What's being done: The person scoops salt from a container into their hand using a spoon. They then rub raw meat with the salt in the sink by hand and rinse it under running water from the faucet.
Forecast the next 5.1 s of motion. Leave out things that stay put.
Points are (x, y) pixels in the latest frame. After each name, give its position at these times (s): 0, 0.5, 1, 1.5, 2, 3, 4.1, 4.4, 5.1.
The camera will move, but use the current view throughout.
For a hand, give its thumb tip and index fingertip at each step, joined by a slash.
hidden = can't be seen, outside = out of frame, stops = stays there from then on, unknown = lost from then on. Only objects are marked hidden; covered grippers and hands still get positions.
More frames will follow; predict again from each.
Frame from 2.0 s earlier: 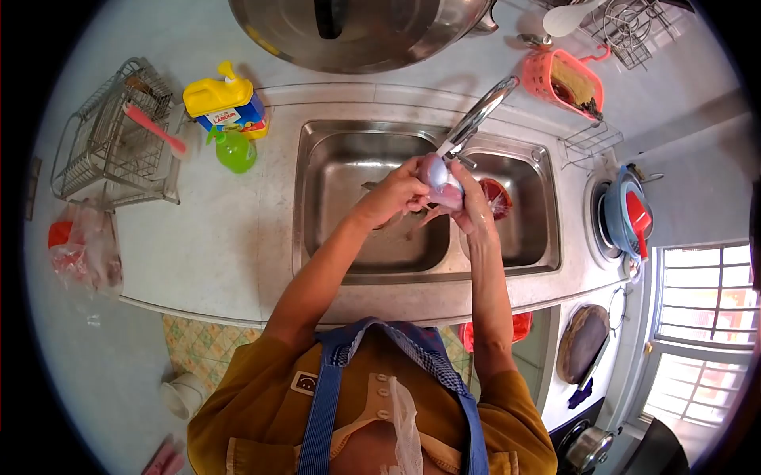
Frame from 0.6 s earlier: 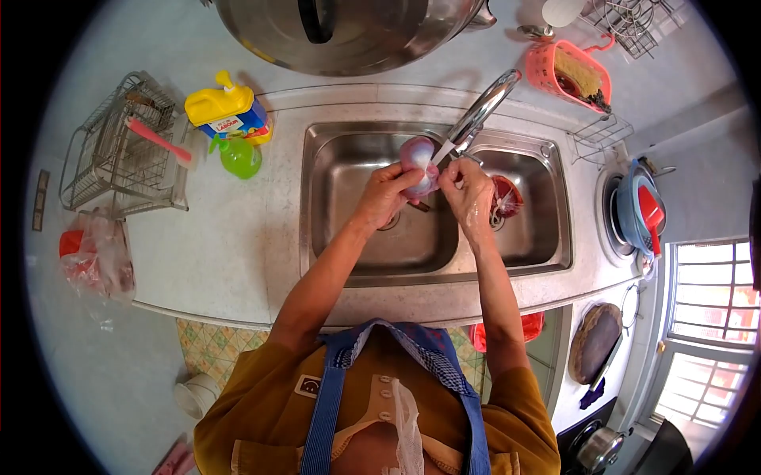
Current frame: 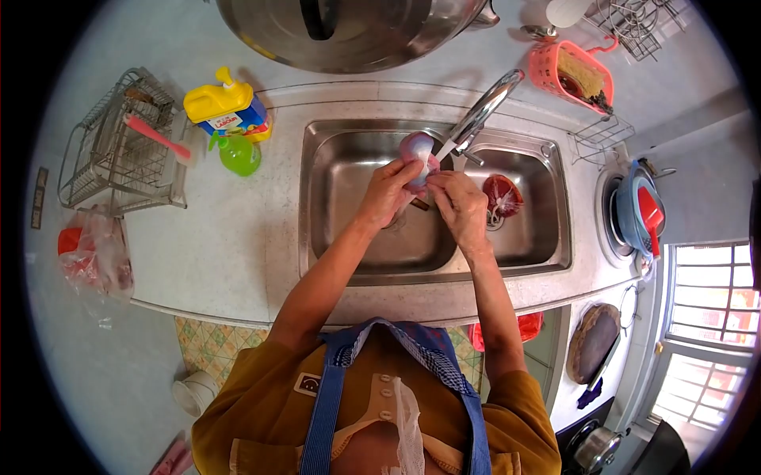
raw gizzard with intestines: (417, 159) (412, 164) (423, 162) (410, 162) (421, 120) (344, 131) (405, 177) (382, 224) (388, 202)
left hand: (416, 163)/(427, 160) (409, 167)/(419, 167) (424, 168)/(433, 169) (409, 162)/(419, 163) (419, 112)/(427, 114) (338, 122)/(350, 120) (403, 234)/(409, 200) (376, 191)/(386, 202) (397, 176)/(412, 195)
right hand: (435, 188)/(436, 178) (451, 174)/(451, 169) (439, 179)/(441, 170) (439, 173)/(443, 163) (424, 185)/(417, 193) (423, 185)/(422, 194) (386, 115)/(383, 140) (428, 122)/(420, 135) (388, 178)/(390, 178)

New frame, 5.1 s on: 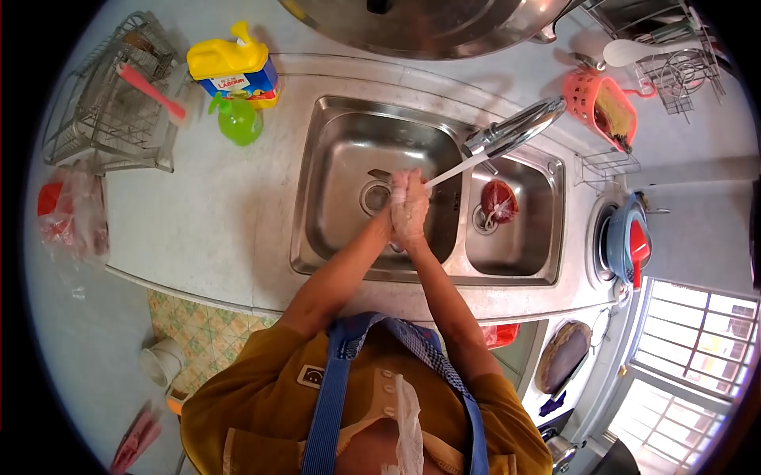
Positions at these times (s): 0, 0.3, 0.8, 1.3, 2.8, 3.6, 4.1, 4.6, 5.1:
raw gizzard with intestines: (398, 199) (434, 206) (402, 205) (413, 192) (415, 204) (440, 166) (415, 208) (422, 208) (369, 231)
left hand: (411, 172)/(422, 194) (429, 216)/(432, 225) (389, 184)/(403, 186) (413, 172)/(418, 178) (419, 129)/(417, 143) (435, 161)/(450, 173) (422, 175)/(422, 156) (379, 178)/(388, 172) (388, 216)/(397, 215)
right hand: (406, 176)/(406, 175) (460, 148)/(453, 150) (424, 175)/(418, 181) (417, 159)/(422, 161) (440, 193)/(430, 197) (435, 173)/(431, 166) (430, 175)/(412, 179) (426, 170)/(415, 170) (479, 123)/(460, 133)

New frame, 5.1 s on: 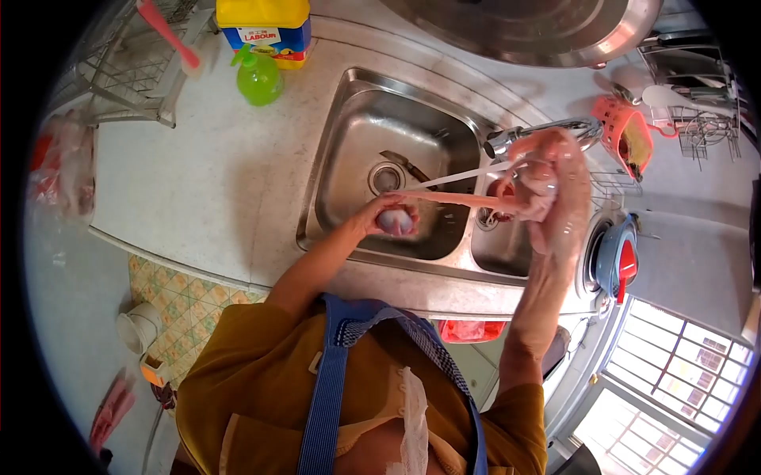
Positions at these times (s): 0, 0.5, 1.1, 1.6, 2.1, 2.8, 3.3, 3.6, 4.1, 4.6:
raw gizzard with intestines: (400, 218) (404, 217) (431, 187) (458, 165) (430, 178) (450, 167) (428, 175) (466, 224) (513, 206) (435, 194)
left hand: (406, 202)/(414, 203) (400, 173)/(431, 179) (449, 168)/(461, 171) (489, 146)/(478, 156) (452, 101)/(440, 107) (447, 164)/(457, 169) (432, 180)/(428, 177) (485, 201)/(471, 206) (409, 183)/(417, 188) (422, 158)/(441, 155)
right hand: (563, 146)/(540, 148) (421, 190)/(415, 187) (433, 183)/(456, 158) (437, 203)/(431, 176) (411, 196)/(408, 199) (447, 161)/(448, 160) (478, 187)/(464, 176) (484, 193)/(467, 181) (539, 189)/(535, 177) (433, 181)/(443, 168)

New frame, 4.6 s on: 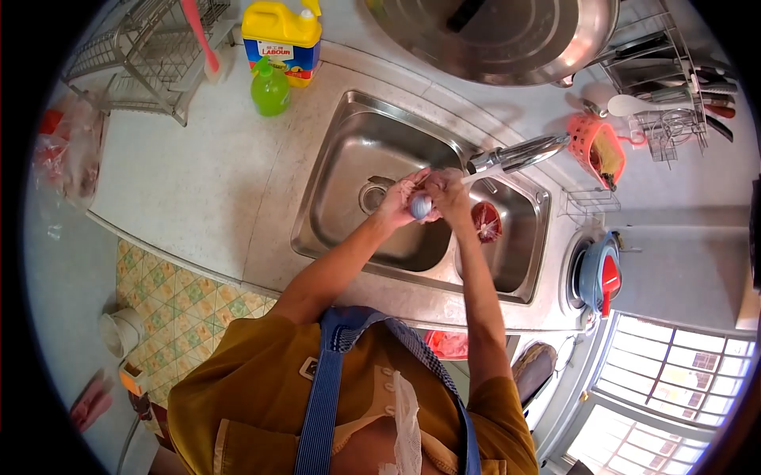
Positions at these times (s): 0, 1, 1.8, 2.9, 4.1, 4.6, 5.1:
raw gizzard with intestines: (421, 203) (424, 194) (462, 199) (415, 201) (423, 185) (442, 195) (439, 189)
left hand: (410, 171)/(428, 168) (459, 210)/(454, 201) (426, 194)/(442, 195) (477, 209)/(473, 209) (438, 182)/(442, 182) (471, 167)/(459, 183) (418, 158)/(430, 161)
right hand: (420, 189)/(429, 179) (454, 192)/(440, 178) (488, 182)/(479, 170) (448, 199)/(431, 187) (430, 166)/(429, 162) (448, 192)/(433, 181) (448, 186)/(449, 172)

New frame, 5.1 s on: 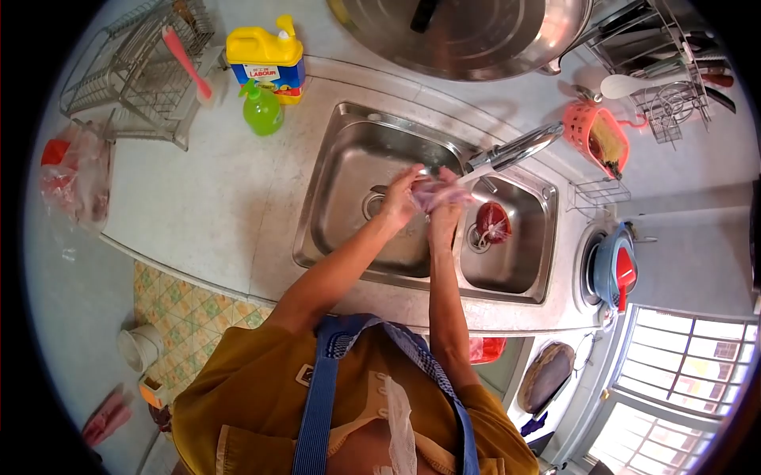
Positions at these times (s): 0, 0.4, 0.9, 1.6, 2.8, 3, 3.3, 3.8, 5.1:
raw gizzard with intestines: (433, 194) (413, 179) (446, 198) (438, 189) (422, 193) (429, 190) (439, 185) (426, 183) (432, 193)
left hand: (408, 164)/(422, 166) (408, 168)/(431, 173) (439, 197)/(458, 183) (438, 181)/(445, 173) (406, 178)/(419, 174) (437, 176)/(445, 174) (446, 168)/(446, 169) (465, 201)/(463, 194) (431, 174)/(434, 177)
right hand: (441, 190)/(441, 175) (403, 180)/(408, 166) (458, 183)/(451, 171) (454, 171)/(446, 174) (463, 171)/(453, 175) (422, 177)/(424, 171) (451, 171)/(442, 162) (460, 191)/(451, 178) (441, 175)/(437, 164)

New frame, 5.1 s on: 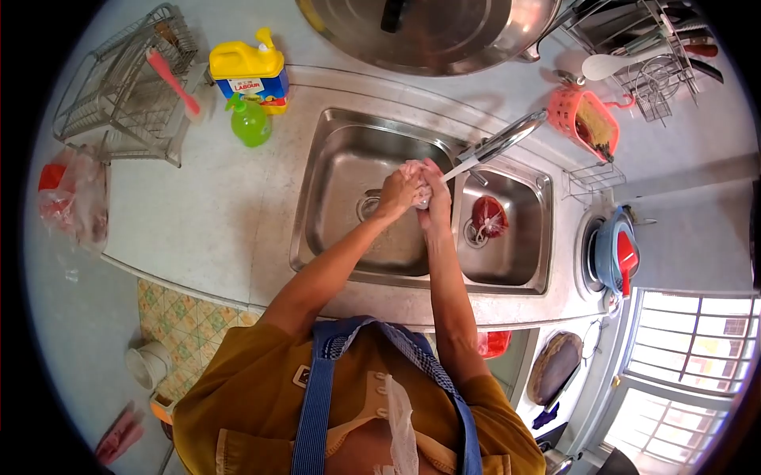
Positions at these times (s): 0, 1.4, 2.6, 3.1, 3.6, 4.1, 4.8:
raw gizzard with intestines: (421, 190) (432, 186) (424, 193) (429, 208) (431, 234) (438, 200) (436, 147)
left hand: (418, 171)/(423, 174) (404, 169)/(431, 170) (400, 164)/(429, 170) (434, 180)/(438, 198) (424, 215)/(435, 222) (432, 191)/(441, 201) (420, 127)/(438, 124)
right hand: (428, 172)/(424, 161) (401, 178)/(407, 157) (451, 169)/(433, 173) (453, 167)/(456, 176) (451, 247)/(445, 228) (442, 246)/(442, 240) (471, 234)/(466, 232)

